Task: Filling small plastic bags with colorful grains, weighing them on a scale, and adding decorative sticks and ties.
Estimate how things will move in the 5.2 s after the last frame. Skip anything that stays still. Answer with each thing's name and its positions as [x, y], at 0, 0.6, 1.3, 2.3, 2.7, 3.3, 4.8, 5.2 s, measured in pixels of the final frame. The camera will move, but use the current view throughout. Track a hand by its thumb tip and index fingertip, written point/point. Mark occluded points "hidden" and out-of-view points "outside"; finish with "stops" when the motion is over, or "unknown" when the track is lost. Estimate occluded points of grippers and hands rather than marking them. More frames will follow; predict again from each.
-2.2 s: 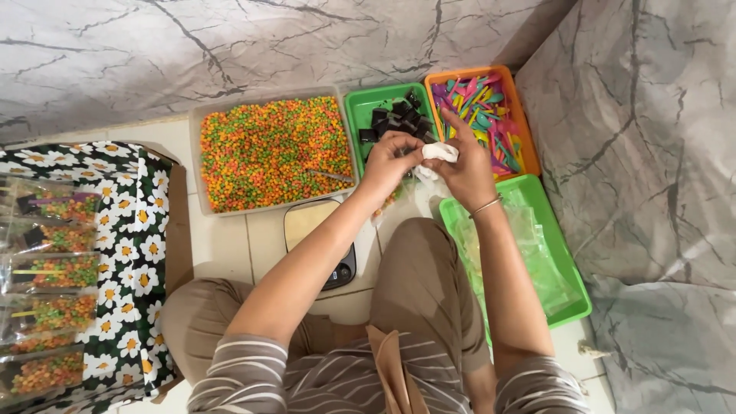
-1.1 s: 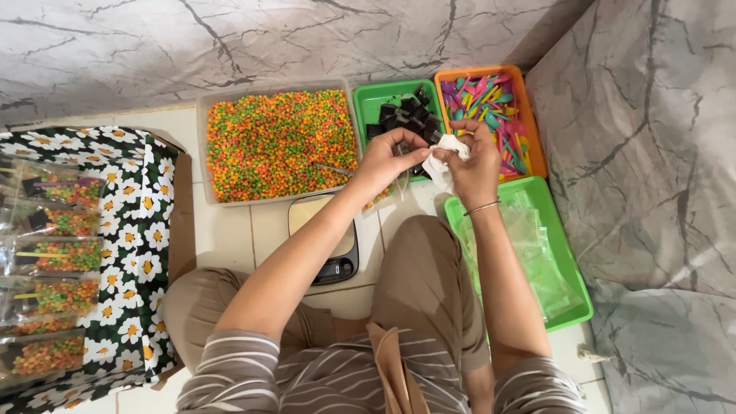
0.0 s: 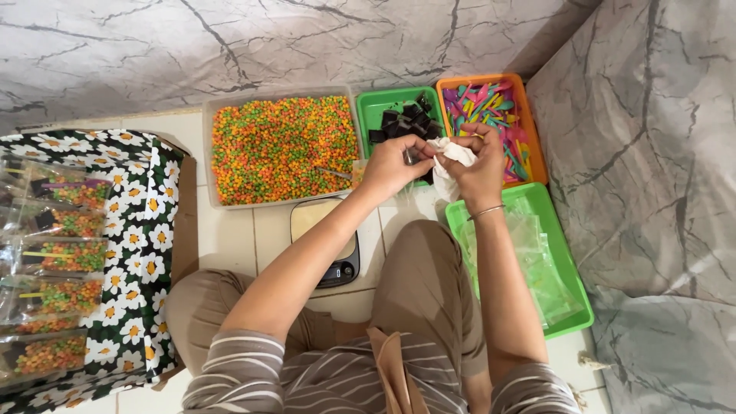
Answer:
white tissue: [452, 159] [456, 163] [453, 169] [450, 151] [466, 152] [447, 153] [438, 144] [461, 162]
small clear bag of colorful grains with a pink spoon: [368, 175] [386, 191] [389, 186] [371, 178] [370, 177] [370, 178] [393, 186] [388, 185]
left hand: [430, 166]/[432, 156] [428, 168]/[430, 156] [422, 150]/[423, 144] [431, 148]/[430, 141] [427, 145]/[426, 138] [432, 155]/[434, 146] [427, 150]/[428, 145] [420, 144]/[419, 139]
right hand: [440, 160]/[467, 128] [455, 157]/[471, 141] [448, 164]/[455, 149] [425, 169]/[434, 148] [515, 143]/[474, 121] [429, 169]/[438, 147] [430, 153]/[432, 134] [457, 158]/[470, 141]

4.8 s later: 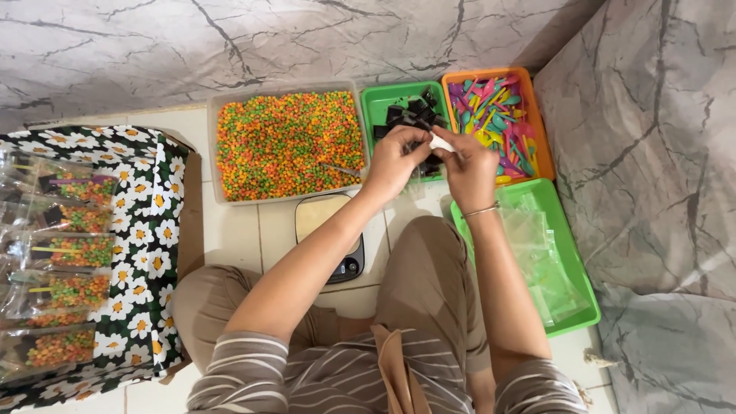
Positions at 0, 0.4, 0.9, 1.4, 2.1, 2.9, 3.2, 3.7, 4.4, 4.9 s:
white tissue: [442, 141] [465, 160] [437, 145] [446, 143] [457, 147] [464, 143] [456, 148] [449, 146] [462, 153] [445, 169]
small clear bag of colorful grains with a pink spoon: [397, 184] [391, 182] [381, 182] [386, 180] [371, 173] [359, 166] [358, 164] [365, 168] [360, 175] [384, 190]
small dark brown sachet: [430, 152] [434, 143] [416, 151] [415, 148] [425, 148] [432, 143] [425, 150] [438, 151] [423, 147] [430, 171]
left hand: [431, 148]/[432, 142] [423, 141]/[422, 136] [428, 155]/[427, 145] [422, 154]/[420, 141] [434, 154]/[437, 141] [437, 148]/[436, 136] [437, 161]/[434, 143] [439, 151]/[436, 144] [424, 150]/[418, 147] [435, 170]/[434, 162]
right hand: [433, 151]/[435, 131] [461, 156]/[474, 138] [431, 161]/[435, 134] [440, 156]/[447, 142] [448, 153]/[455, 149] [473, 140]/[475, 128] [443, 156]/[453, 142] [441, 161]/[456, 129] [467, 162]/[480, 136] [431, 179]/[435, 168]

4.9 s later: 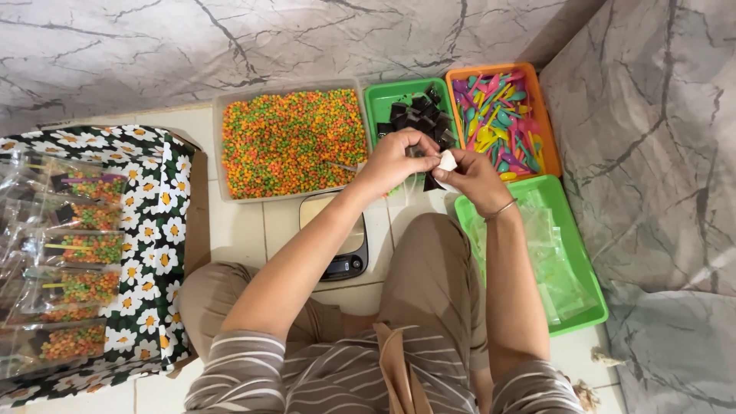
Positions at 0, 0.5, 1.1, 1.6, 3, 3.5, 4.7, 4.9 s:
white tissue: [445, 166] [465, 179] [481, 148] [436, 166] hidden [441, 196] stops
small clear bag of colorful grains with a pink spoon: [384, 187] [379, 193] [386, 197] [380, 205] [355, 203] [332, 215] [317, 275] [318, 280]
small dark brown sachet: [430, 168] [431, 159] [426, 173] [419, 170] [394, 154] [339, 180] [314, 254] [323, 258]
left hand: [435, 167]/[434, 159] [432, 168]/[426, 161] [437, 187]/[436, 180] [428, 185]/[424, 179] [370, 165]/[372, 145] [321, 176]/[319, 153] [310, 223]/[309, 193] [322, 250]/[317, 202]
right hand: [431, 176]/[436, 166] [452, 181]/[453, 175] [467, 147]/[474, 137] [446, 170]/[435, 164] [411, 151]/[417, 147] [351, 174]/[359, 172] [320, 265]/[317, 259] [332, 267]/[322, 249]

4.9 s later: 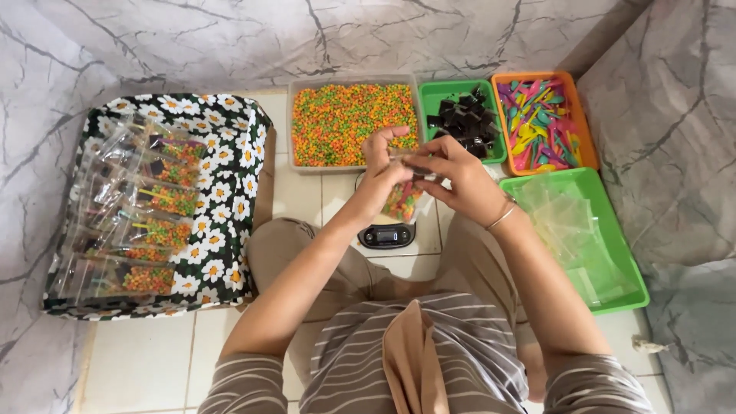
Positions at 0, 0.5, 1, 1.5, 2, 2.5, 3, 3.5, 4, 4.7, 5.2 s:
small clear bag of colorful grains with a pink spoon: [403, 195] [425, 168] [431, 158] [409, 155] [407, 148] [414, 151] [413, 153] [408, 151] [406, 148] stops
small dark brown sachet: [411, 174] [433, 152] [430, 134] [419, 142] [415, 132] [420, 128] [420, 132] [414, 133] [411, 131] [412, 133] hidden
left hand: [409, 168]/[407, 129] [440, 156]/[435, 144] [431, 140]/[418, 139] [414, 148]/[407, 145] [408, 131]/[408, 127] [408, 125]/[400, 120] [414, 126]/[406, 104] [407, 126]/[405, 123] [407, 130]/[402, 122] [408, 128]/[407, 121] [401, 129]/[399, 124]
right hand: [417, 183]/[411, 164] [442, 163]/[444, 154] [443, 137]/[444, 130] [430, 142]/[430, 139] [426, 130]/[425, 122] [431, 114]/[440, 107] [427, 127]/[430, 119] [418, 129]/[418, 117] [419, 130]/[417, 119] [414, 128]/[416, 119] [410, 131]/[408, 124]

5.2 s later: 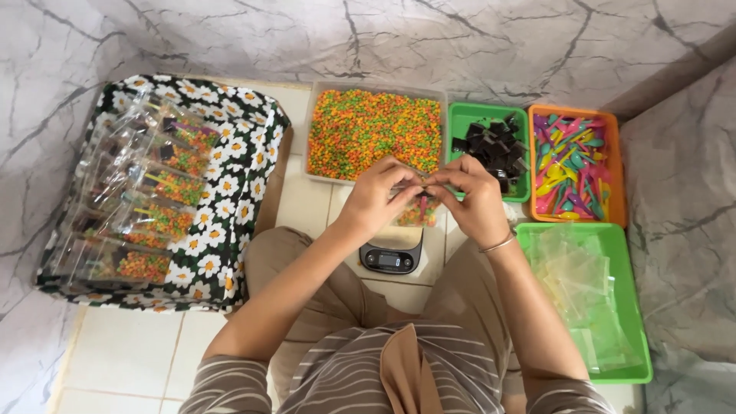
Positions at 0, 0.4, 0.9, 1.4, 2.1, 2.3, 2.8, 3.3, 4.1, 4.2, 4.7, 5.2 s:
small clear bag of colorful grains with a pink spoon: [419, 206] [402, 204] [402, 211] [403, 213] [395, 216] [396, 218] [353, 217] [312, 229] [154, 249] [182, 252] [160, 237] [157, 235]
small dark brown sachet: hidden hidden hidden hidden hidden hidden [353, 202] [309, 213] hidden hidden hidden hidden
left hand: [419, 187]/[417, 182] [400, 197]/[397, 187] [401, 194]/[400, 188] [403, 195]/[403, 193] [395, 203]/[394, 197] [394, 205]/[391, 200] [338, 201]/[337, 193] [301, 214]/[298, 210] [117, 256]/[104, 235] [184, 252]/[175, 223] [139, 252]/[136, 219] [152, 264]/[142, 222]
right hand: [428, 189]/[428, 182] [414, 192]/[413, 184] [415, 192]/[415, 185] [413, 194]/[413, 189] [405, 200]/[407, 194] [402, 201]/[402, 196] [375, 192]/[371, 185] [317, 206]/[314, 199] [330, 259]/[327, 256] [329, 256]/[327, 253] [336, 259]/[333, 256] [339, 261]/[336, 259]

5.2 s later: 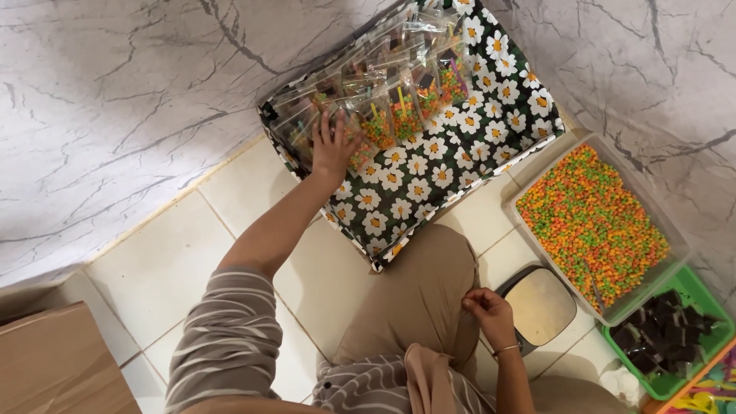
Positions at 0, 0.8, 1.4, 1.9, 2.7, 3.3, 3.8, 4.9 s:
small clear bag of colorful grains with a pink spoon: [355, 144] [389, 154] stops
left hand: [337, 165]/[361, 130] [414, 169]/[428, 162] [481, 256]/[484, 249] [476, 238]/[479, 224] [508, 254]/[518, 250] outside outside outside
right hand: [467, 304]/[466, 300] [467, 310]/[467, 306] outside outside outside outside outside outside

